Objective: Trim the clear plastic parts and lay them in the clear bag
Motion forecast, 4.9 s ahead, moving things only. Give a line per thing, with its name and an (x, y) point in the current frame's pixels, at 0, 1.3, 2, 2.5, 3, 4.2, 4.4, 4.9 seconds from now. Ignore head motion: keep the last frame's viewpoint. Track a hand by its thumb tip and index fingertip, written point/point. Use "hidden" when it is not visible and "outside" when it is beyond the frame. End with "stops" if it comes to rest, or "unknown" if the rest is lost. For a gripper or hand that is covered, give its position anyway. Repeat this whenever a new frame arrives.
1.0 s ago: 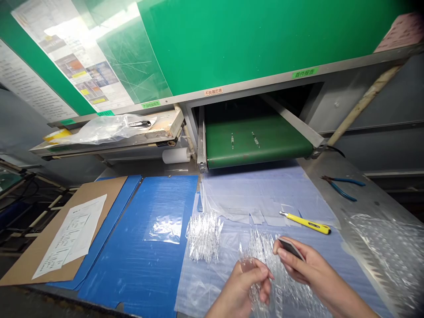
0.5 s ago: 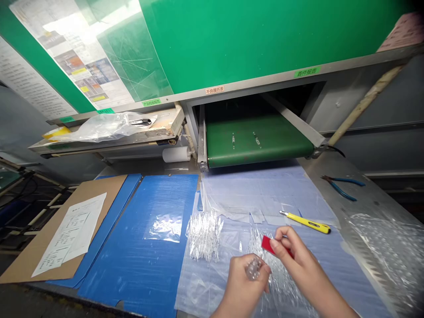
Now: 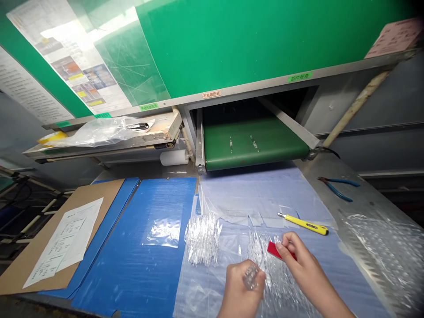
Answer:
small red and black trimming pad: (276, 250) (299, 238) (281, 251) (278, 263) (267, 239) (278, 246) (276, 250) (276, 243)
bundle of clear plastic rods: (250, 277) (252, 273) (254, 276) (251, 277) (250, 289) (253, 273) (251, 274) (234, 262)
left hand: (267, 271)/(261, 286) (269, 267)/(272, 273) (269, 266)/(263, 286) (265, 264)/(261, 283) (261, 278)/(256, 274) (267, 267)/(268, 283) (264, 265)/(266, 282) (250, 256)/(250, 265)
right hand: (270, 243)/(279, 251) (279, 235)/(285, 246) (271, 245)/(282, 260) (278, 254)/(281, 265) (265, 241)/(268, 245) (276, 241)/(282, 246) (274, 242)/(281, 248) (276, 240)/(280, 243)

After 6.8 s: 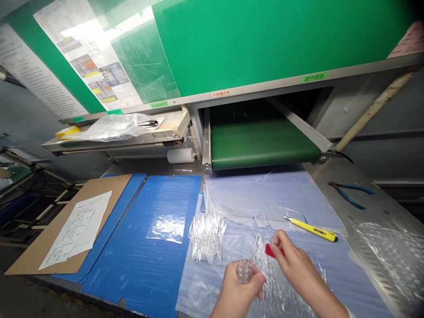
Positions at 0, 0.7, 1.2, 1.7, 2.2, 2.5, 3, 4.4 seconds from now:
small red and black trimming pad: (270, 251) (252, 228) (254, 231) (278, 231) (270, 243) (276, 247) (260, 257) (263, 240)
bundle of clear plastic rods: (244, 272) (242, 284) (239, 291) (233, 256) (247, 261) (249, 275) (251, 280) (245, 269)
left hand: (262, 273)/(261, 279) (246, 265)/(242, 262) (252, 291)/(250, 283) (254, 258)/(251, 261) (265, 263)/(262, 270) (262, 271)/(258, 282) (263, 273)/(257, 285) (261, 272)/(256, 275)
right hand: (270, 243)/(276, 249) (250, 230)/(254, 233) (252, 235)/(254, 231) (264, 233)/(278, 240) (270, 241)/(276, 257) (269, 241)/(278, 254) (263, 247)/(267, 255) (264, 235)/(269, 245)

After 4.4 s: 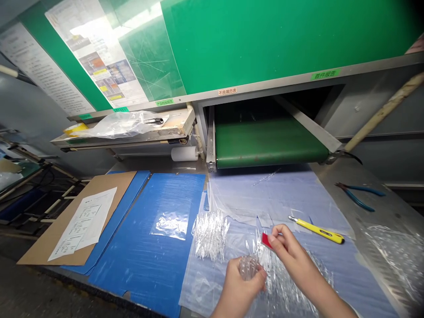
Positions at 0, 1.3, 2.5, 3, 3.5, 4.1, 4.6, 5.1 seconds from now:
small red and black trimming pad: (268, 240) (245, 238) (261, 253) (268, 244) (259, 218) (290, 249) (279, 250) (279, 247)
bundle of clear plastic rods: (249, 269) (237, 294) (248, 275) (233, 264) (239, 288) (258, 280) (250, 267) (253, 275)
left hand: (266, 272)/(260, 275) (244, 283)/(240, 281) (262, 279)/(258, 285) (253, 264)/(248, 269) (252, 281)/(246, 280) (274, 272)/(281, 275) (274, 273)/(271, 276) (265, 274)/(265, 285)
right hand: (269, 235)/(273, 245) (241, 239)/(244, 240) (265, 245)/(272, 253) (265, 239)/(269, 244) (252, 219)/(253, 217) (273, 249)/(279, 263) (266, 244)/(273, 256) (276, 242)/(285, 249)

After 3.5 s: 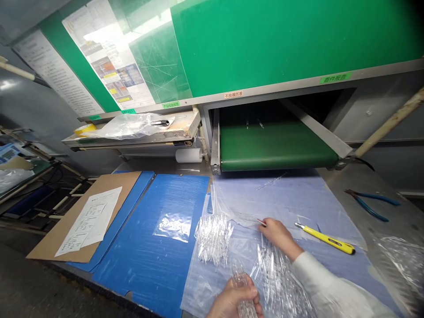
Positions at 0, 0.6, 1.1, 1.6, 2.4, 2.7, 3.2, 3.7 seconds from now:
small red and black trimming pad: (263, 223) (298, 258) (285, 258) (285, 255) (262, 236) (255, 241) (253, 241) (260, 249)
bundle of clear plastic rods: (242, 294) (263, 288) (254, 273) (257, 282) (244, 286) (243, 295) (235, 290) (246, 267)
left hand: (257, 288)/(249, 287) (280, 281)/(287, 284) (280, 282)/(276, 284) (270, 282)/(269, 294) (253, 269)/(251, 271) (251, 286)/(247, 278) (245, 271)/(241, 274) (251, 279)/(252, 280)
right hand: (256, 223)/(257, 221) (279, 256)/(286, 271) (271, 250)/(279, 263) (281, 249)/(291, 257) (257, 240)/(263, 243) (255, 245)/(259, 243) (253, 246)/(255, 241) (256, 252)/(260, 254)

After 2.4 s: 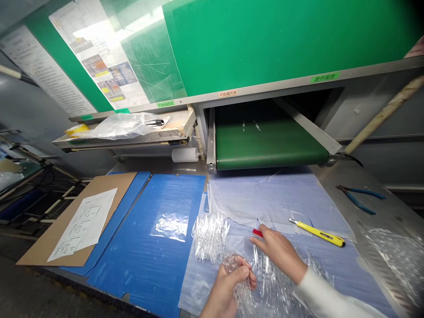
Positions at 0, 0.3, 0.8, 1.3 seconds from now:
small red and black trimming pad: (258, 233) (251, 239) (249, 239) (256, 246)
bundle of clear plastic rods: (240, 283) (239, 292) (232, 287) (242, 264)
left hand: (249, 266)/(247, 268) (247, 282)/(243, 275) (241, 268)/(237, 271) (247, 276)/(248, 276)
right hand: (253, 238)/(259, 240) (251, 242)/(255, 240) (249, 244)/(252, 238) (253, 249)/(256, 251)

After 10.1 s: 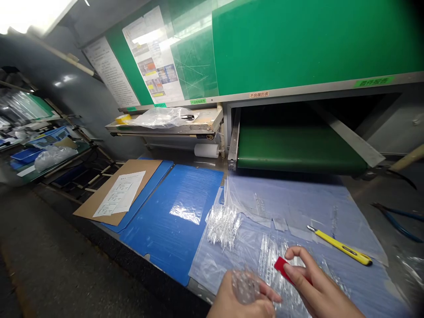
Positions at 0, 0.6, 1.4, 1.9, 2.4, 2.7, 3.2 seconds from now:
small red and black trimming pad: (284, 269) (298, 264) hidden hidden hidden hidden hidden
bundle of clear plastic rods: hidden (250, 299) (241, 315) (186, 276) (150, 239) (149, 222) (168, 226)
right hand: (283, 257)/(288, 266) (294, 249)/(302, 269) (247, 265)/(251, 268) (177, 256)/(182, 269) (155, 213)/(156, 219) (171, 195)/(162, 199) (180, 199)/(166, 202)

